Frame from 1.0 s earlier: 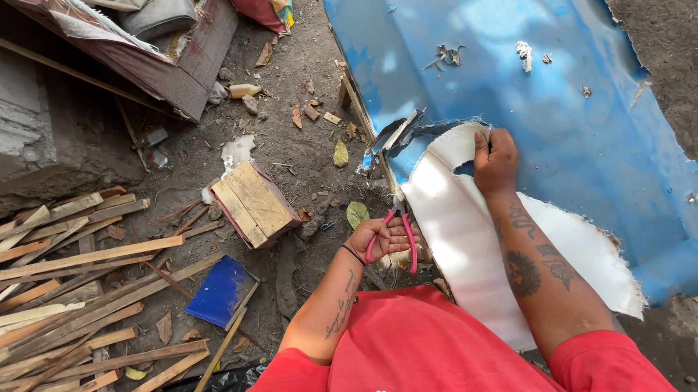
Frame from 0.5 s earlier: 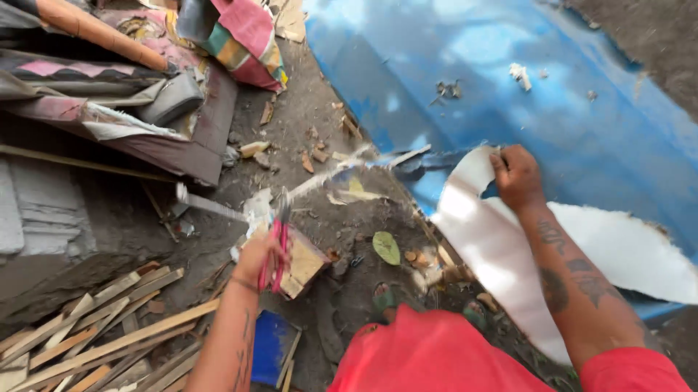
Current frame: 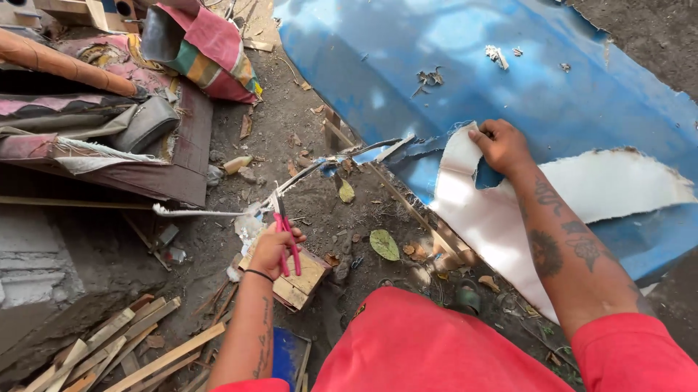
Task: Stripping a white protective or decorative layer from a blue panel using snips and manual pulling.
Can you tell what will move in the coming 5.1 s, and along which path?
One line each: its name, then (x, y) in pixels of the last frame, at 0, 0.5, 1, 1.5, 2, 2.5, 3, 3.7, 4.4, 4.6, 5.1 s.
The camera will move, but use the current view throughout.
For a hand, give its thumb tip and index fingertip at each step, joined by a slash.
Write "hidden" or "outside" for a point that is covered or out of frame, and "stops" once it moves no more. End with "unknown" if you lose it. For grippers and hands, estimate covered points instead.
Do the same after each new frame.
pink-handled snips: (284, 232) (335, 261) (434, 245) (446, 242) (439, 237) (444, 238) (426, 227) (427, 226) (278, 286) (334, 290) (365, 310)
torn white sheet layer: (485, 218) (489, 218) (500, 226) (498, 227) (497, 228) (501, 229) (500, 225) (499, 222) (502, 222) (506, 220) (506, 229)
thin frayed white edge strip: (267, 201) (326, 218) (410, 213) (410, 213) (411, 209) (414, 204) (412, 202) (417, 195) (227, 218) hidden hidden
left hand: (295, 243)/(294, 223) (356, 292)/(348, 246) (458, 263)/(430, 239) (469, 253)/(433, 232) (448, 243)/(435, 232) (454, 244)/(447, 229) (433, 237)/(425, 234) (428, 222)/(434, 214) (308, 280)/(290, 265) (347, 292)/(333, 275) (379, 317)/(368, 298)
right hand: (473, 128)/(480, 138) (479, 118)/(479, 127) (483, 122)/(482, 131) (484, 123)/(482, 131) (483, 123)/(482, 130) (488, 124)/(488, 133) (487, 122)/(487, 131) (488, 123)/(489, 133) (486, 123)/(488, 130) (485, 129)/(490, 119) (455, 204)/(453, 190)

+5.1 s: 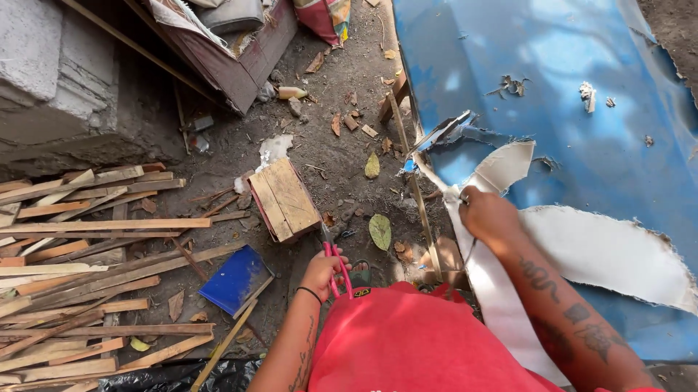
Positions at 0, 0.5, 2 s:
pink-handled snips: (332, 259) (407, 235) (381, 218)
left hand: (340, 271)/(340, 252) (416, 253)/(413, 225) (394, 223)/(392, 205)
right hand: (460, 206)/(466, 194) (498, 131)/(505, 127) (494, 130)/(498, 126)

